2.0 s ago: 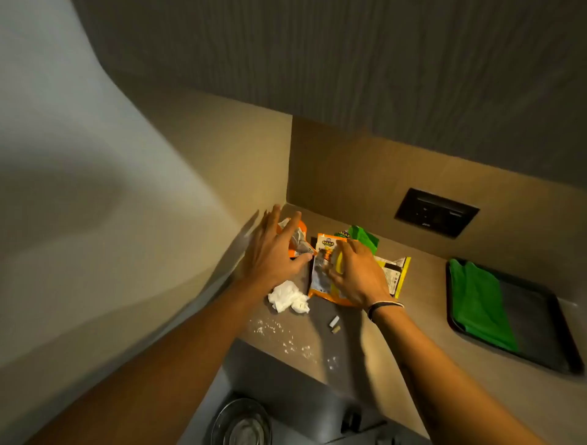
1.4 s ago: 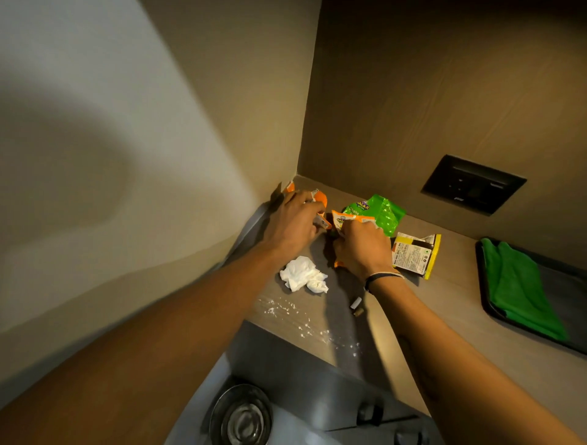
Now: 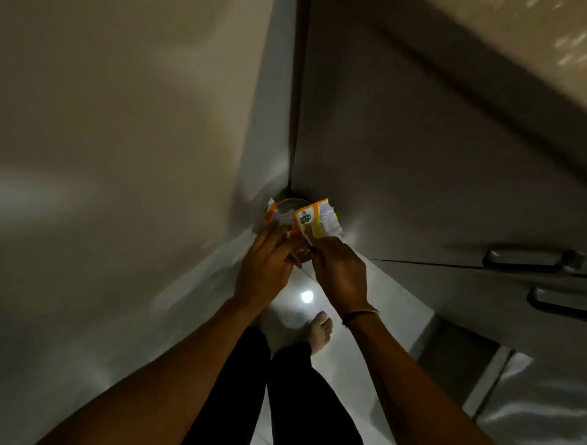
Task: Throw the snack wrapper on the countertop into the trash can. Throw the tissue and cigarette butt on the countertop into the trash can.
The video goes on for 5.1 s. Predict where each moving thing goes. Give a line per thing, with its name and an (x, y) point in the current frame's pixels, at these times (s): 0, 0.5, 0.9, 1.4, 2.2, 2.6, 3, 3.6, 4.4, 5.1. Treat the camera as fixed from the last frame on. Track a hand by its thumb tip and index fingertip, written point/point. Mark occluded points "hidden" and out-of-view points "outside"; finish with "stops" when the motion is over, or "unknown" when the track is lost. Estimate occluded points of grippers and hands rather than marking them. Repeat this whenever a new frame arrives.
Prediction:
orange and silver snack wrapper: (281, 215) (279, 217) (279, 218) hidden hidden (353, 202) hidden hidden hidden hidden
orange, yellow and white snack wrapper: (317, 222) (301, 219) (303, 218) (307, 221) (307, 221) (307, 221) (307, 221) hidden hidden hidden
green snack wrapper: outside outside outside outside outside outside outside (288, 216) stops
small yellow snack wrapper: outside outside outside outside outside outside (553, 46) (302, 232) hidden hidden
left hand: (292, 265)/(293, 240) (283, 244)/(291, 224) (287, 247)/(292, 221) (348, 165)/(337, 91) outside outside outside (285, 253)/(289, 229) (289, 250)/(288, 220) (490, 25)/outside
right hand: (316, 252)/(317, 245) (294, 244)/(295, 234) (299, 246)/(302, 227) (423, 163)/(435, 104) outside outside (586, 105)/outside (302, 242)/(309, 233) (290, 247)/(298, 219) (566, 39)/outside

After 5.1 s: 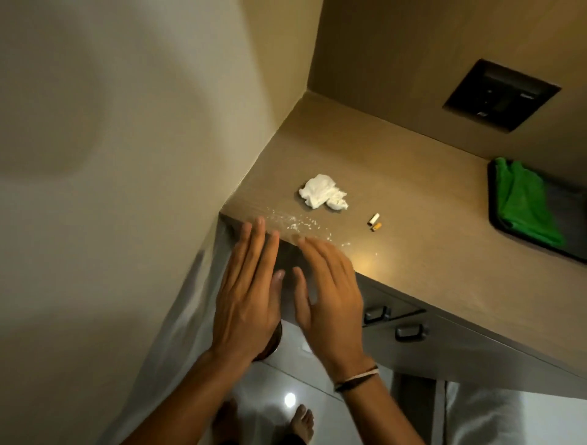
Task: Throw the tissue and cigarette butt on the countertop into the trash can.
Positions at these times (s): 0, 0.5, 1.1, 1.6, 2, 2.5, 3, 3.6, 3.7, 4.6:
larger crumpled white tissue: (317, 190) (317, 188) (242, 350) (253, 330) hidden hidden hidden hidden hidden hidden
smaller crumpled white tissue: (337, 201) (328, 190) (267, 344) (262, 330) hidden hidden hidden hidden hidden hidden
white cigarette butt: (373, 219) (373, 219) (373, 219) (373, 219) (373, 219) (373, 219) (373, 210) (323, 224) (288, 260) hidden
orange cigarette butt: (376, 227) (376, 227) (376, 227) (376, 227) (376, 227) (376, 227) (377, 219) (348, 233) (312, 274) hidden
left hand: (283, 262)/(274, 225) (315, 187)/(320, 187) (235, 344)/(237, 338) (252, 330)/(250, 318) (250, 343)/(246, 319) (362, 221)/(364, 197) (372, 218)/(384, 208) (320, 230)/(315, 224) (285, 262)/(280, 257) (241, 344)/(238, 344)
right hand: (303, 262)/(311, 233) (337, 194)/(332, 196) (264, 349)/(263, 338) (264, 331)/(266, 323) (274, 335)/(282, 313) (386, 228)/(394, 210) (374, 219)/(374, 215) (342, 243)/(342, 232) (313, 277)/(313, 268) (269, 333)/(271, 325)

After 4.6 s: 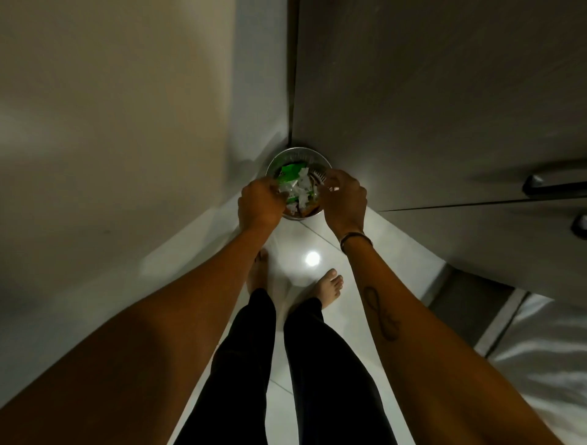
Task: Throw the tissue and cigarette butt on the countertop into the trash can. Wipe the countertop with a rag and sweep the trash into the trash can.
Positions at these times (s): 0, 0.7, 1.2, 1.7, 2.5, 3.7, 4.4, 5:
green rag: hidden hidden hidden outside hidden (325, 194) (331, 201) (461, 178)
metal mesh trash can: (300, 183) (300, 183) (300, 183) (300, 183) (300, 183) (298, 183) (300, 195) (301, 205)

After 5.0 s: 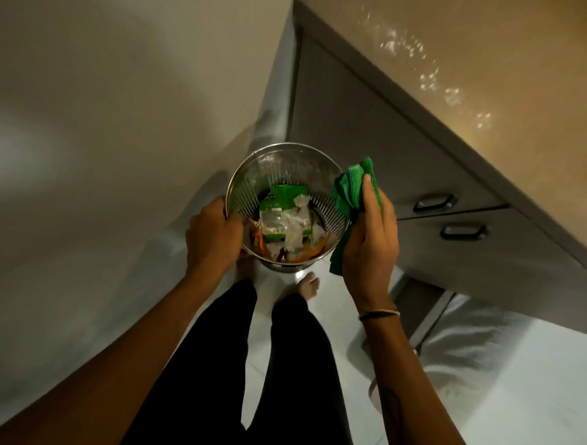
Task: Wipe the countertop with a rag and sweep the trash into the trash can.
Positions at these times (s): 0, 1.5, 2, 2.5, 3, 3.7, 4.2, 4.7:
green rag: (353, 197) (373, 10) (321, 48) outside (500, 22) (387, 27) outside (535, 73)
metal mesh trash can: (288, 206) (315, 138) (311, 143) (314, 137) (320, 137) (322, 135) (316, 128) (349, 160)
left hand: (232, 215)/(242, 219) (241, 120)/(251, 135) (238, 124)/(251, 136) (237, 122)/(251, 130) (247, 119)/(255, 136) (240, 126)/(249, 142) (233, 123)/(243, 142) (262, 140)/(274, 160)
right hand: (362, 210)/(374, 181) (344, 35)/outside (345, 97)/(314, 54) (516, 14)/outside (450, 36)/(488, 8) (415, 43)/outside outside (532, 122)/(573, 46)

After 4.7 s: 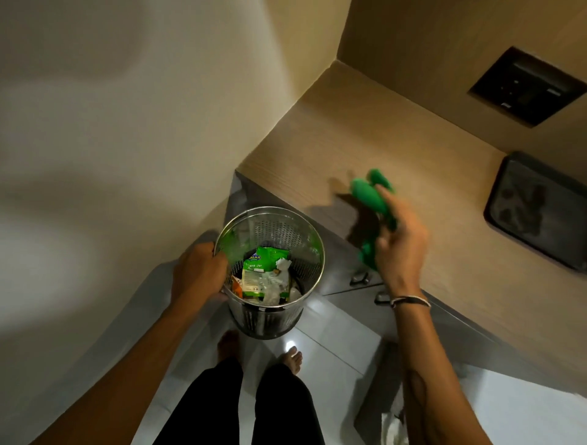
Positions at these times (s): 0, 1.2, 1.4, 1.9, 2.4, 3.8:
green rag: (374, 204) (261, 274) (266, 270) (292, 295) (275, 287) (417, 200)
metal mesh trash can: (270, 266) (276, 280) (264, 288) (251, 294) (258, 288) (269, 293)
left hand: (217, 254)/(226, 266) (226, 271)/(235, 274) (216, 283)/(225, 281) (227, 301)/(231, 298) (242, 292)/(243, 290) (337, 193)/(330, 141)
right hand: (382, 229)/(386, 191) (288, 282)/(260, 258) (281, 289)/(267, 258) (293, 298)/(296, 282) (277, 292)/(278, 280) (415, 239)/(438, 185)

